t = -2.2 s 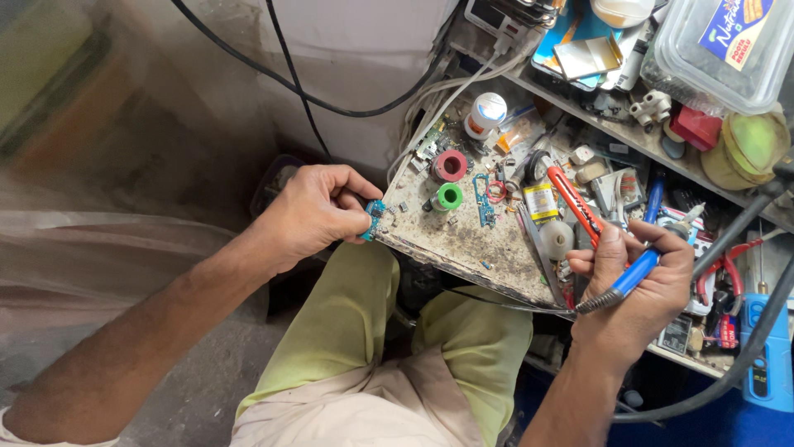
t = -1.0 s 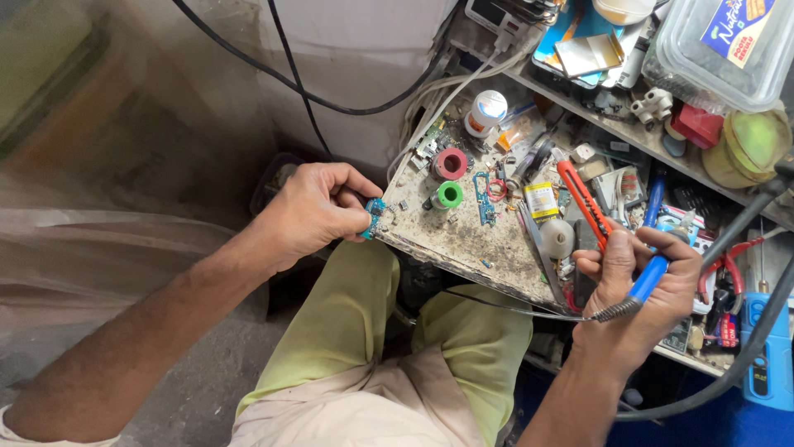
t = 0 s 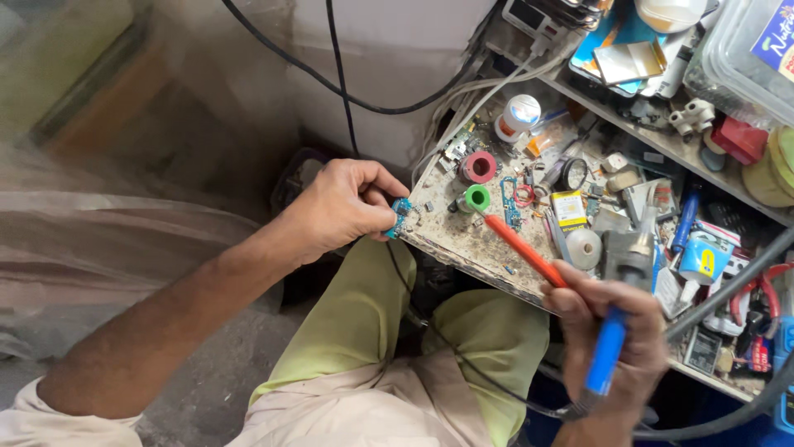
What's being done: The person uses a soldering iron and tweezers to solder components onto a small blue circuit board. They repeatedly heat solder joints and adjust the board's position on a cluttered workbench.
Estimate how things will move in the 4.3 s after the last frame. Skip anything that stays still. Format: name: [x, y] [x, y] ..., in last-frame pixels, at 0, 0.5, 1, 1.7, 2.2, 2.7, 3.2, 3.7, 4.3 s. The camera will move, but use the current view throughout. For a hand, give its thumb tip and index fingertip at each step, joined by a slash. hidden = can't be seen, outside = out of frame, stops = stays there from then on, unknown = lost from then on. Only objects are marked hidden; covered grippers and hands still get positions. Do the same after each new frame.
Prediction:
blue-handled soldering iron: [619, 317] [544, 290] [541, 284] [550, 281] [680, 328] [671, 307] [629, 358] [627, 375] [569, 329]
orange utility knife: [530, 256] [470, 258] [468, 255] [475, 255] [648, 244] [638, 242] [626, 247] stops
left hand: [394, 217]/[404, 200] [392, 219]/[400, 187] [390, 221]/[398, 181] [389, 220]/[399, 184] [391, 222]/[397, 187] [390, 221]/[398, 187] [389, 220]/[396, 187] [388, 218]/[396, 189] [389, 216]/[398, 196]
right hand: [564, 292]/[594, 284] [496, 285]/[515, 271] [498, 278]/[513, 265] [507, 278]/[524, 263] [642, 294]/[669, 295] [641, 272]/[661, 276] [609, 358]/[671, 330] [621, 357]/[633, 344] [548, 306]/[562, 296]

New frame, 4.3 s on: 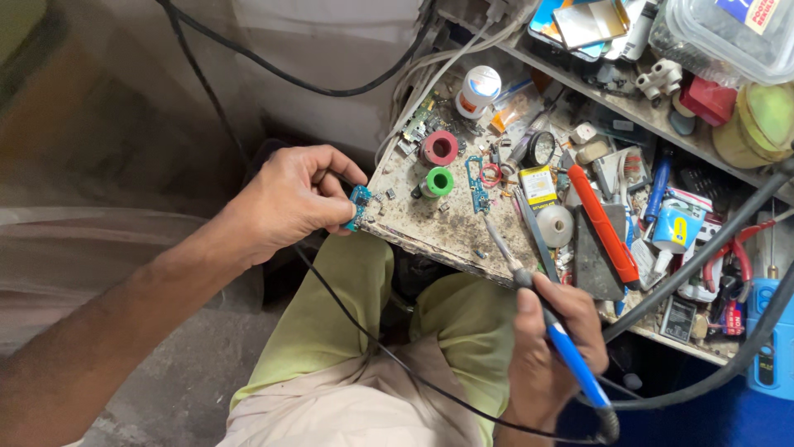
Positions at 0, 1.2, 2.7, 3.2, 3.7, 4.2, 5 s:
blue-handled soldering iron: [546, 317] [502, 305] [443, 311] [450, 314] [446, 312] stops
right hand: [523, 293]/[538, 282] [478, 274]/[496, 257] [415, 296]/[423, 277] [419, 297]/[430, 278] [421, 300]/[424, 280] [419, 300]/[424, 281] [413, 306]/[415, 287]

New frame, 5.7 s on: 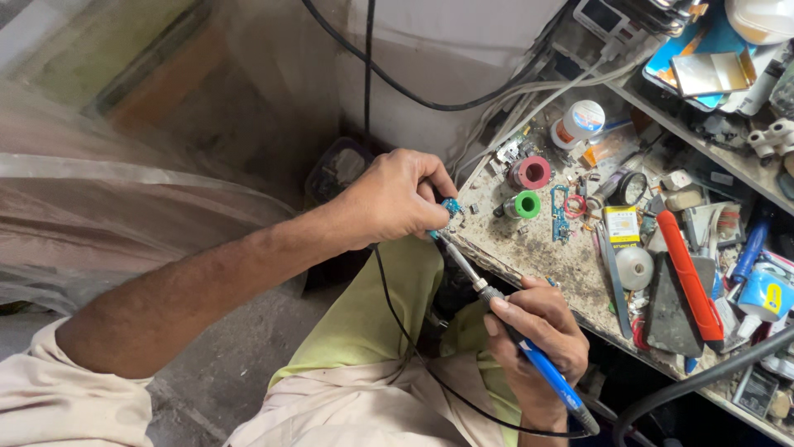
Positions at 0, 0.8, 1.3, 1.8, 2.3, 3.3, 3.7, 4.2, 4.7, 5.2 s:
blue-handled soldering iron: [515, 329] [507, 329] [510, 328] [514, 331] [549, 340] [708, 327] [749, 361] [750, 358] [771, 386] [778, 376]
orange utility knife: [690, 274] [690, 274] [690, 274] [690, 274] [690, 274] [678, 280] [719, 291] [687, 296] [736, 296] [732, 297]
right hand: [483, 317]/[494, 300] [477, 316]/[487, 297] [478, 314]/[490, 294] [483, 317]/[493, 298] [518, 327]/[536, 308] [683, 301]/[703, 299] [709, 335]/[736, 337] [683, 320]/[733, 330] [729, 348]/[772, 358] [713, 349]/[771, 361]

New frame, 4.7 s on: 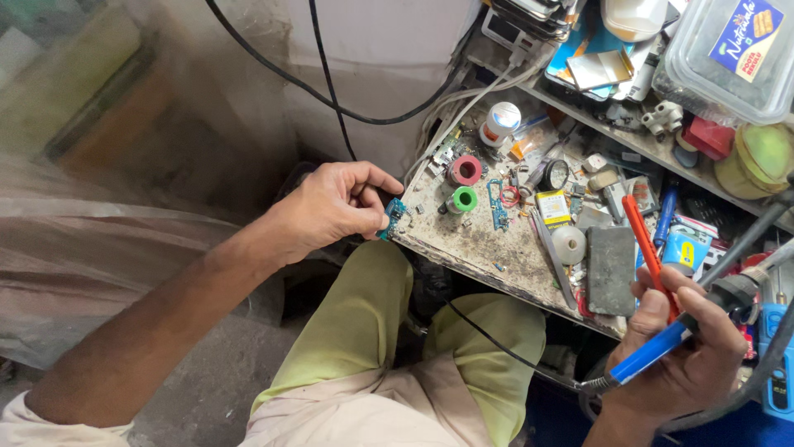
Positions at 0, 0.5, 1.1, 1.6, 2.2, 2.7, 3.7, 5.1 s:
small blue circuit board: [392, 219] [391, 216] [526, 232] [578, 215] [578, 216] [578, 220] [383, 227] [395, 223]
blue-handled soldering iron: [689, 325] [694, 316] [656, 278] [657, 252] [651, 249] [650, 244] [592, 327] [500, 291]
orange utility knife: [650, 252] [648, 254] [620, 232] [621, 222] [616, 218] [616, 220] [525, 284] [451, 264]
small round black tin: [555, 174] [555, 174] [555, 174] [574, 173] [579, 174] [583, 173] [567, 174] [567, 174]
left hand: [382, 220]/[396, 194] [384, 217]/[408, 196] [509, 237]/[508, 229] [562, 210]/[557, 206] [562, 216]/[552, 211] [563, 218]/[552, 212] [378, 229]/[383, 205] [388, 222]/[397, 215]
right hand: [653, 298]/[686, 301] [642, 302]/[687, 304] [622, 263]/[651, 256] [620, 248]/[648, 230] [614, 247]/[644, 228] [611, 240]/[638, 229] [561, 325]/[581, 311] [477, 295]/[485, 280]

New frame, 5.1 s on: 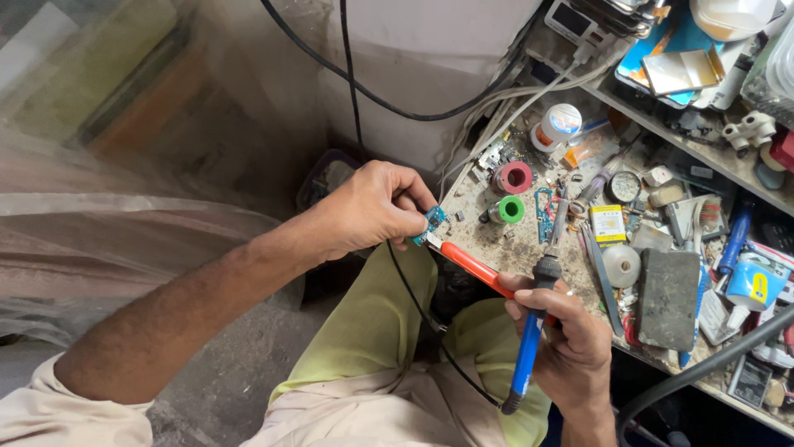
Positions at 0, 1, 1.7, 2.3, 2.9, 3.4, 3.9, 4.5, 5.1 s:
blue-handled soldering iron: [538, 308] [663, 382] [555, 319] [551, 320] [528, 328] [514, 322] stops
orange utility knife: [486, 273] [645, 266] [638, 267] stops
left hand: [423, 223]/[432, 216] [420, 225]/[430, 216] [420, 222]/[430, 212] [423, 221]/[431, 212] [423, 223]/[431, 214] [424, 226]/[433, 214] [424, 225]/[433, 214] [423, 227]/[438, 187] [421, 229]/[437, 188]
right hand: [512, 309]/[523, 294] [637, 367]/[680, 345] [537, 293]/[558, 277] [530, 286]/[550, 270] [498, 309]/[516, 290] [483, 302]/[501, 283] [483, 304]/[498, 284] stops

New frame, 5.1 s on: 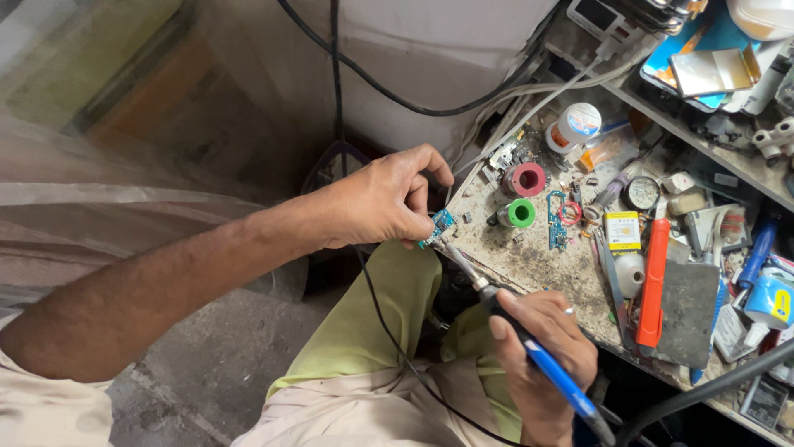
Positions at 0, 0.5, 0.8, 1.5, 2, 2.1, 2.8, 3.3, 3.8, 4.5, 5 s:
small blue circuit board: [437, 227] [438, 228] [438, 227] [439, 227] [439, 227] [439, 226] [438, 227] [437, 228] [437, 229] [442, 262] [447, 284]
blue-handled soldering iron: [524, 335] [517, 333] [518, 332] [525, 333] [527, 334] [524, 332] [527, 331] [529, 331] [545, 341] [521, 347] [503, 325]
left hand: [427, 231]/[446, 188] [430, 231]/[450, 187] [428, 230]/[449, 187] [430, 229]/[448, 187] [430, 229]/[448, 187] [431, 230]/[448, 187] [430, 231]/[448, 188] [431, 230]/[445, 187] [426, 231]/[447, 187] [437, 258]/[443, 239] [438, 286]/[435, 263]
right hand: [488, 317]/[505, 294] [483, 316]/[501, 291] [483, 314]/[499, 289] [488, 315]/[506, 289] [491, 316]/[508, 290] [487, 314]/[504, 288] [493, 313]/[507, 285] [492, 311]/[508, 286] [508, 316]/[523, 292] [488, 325]/[510, 310] [469, 309]/[498, 299]

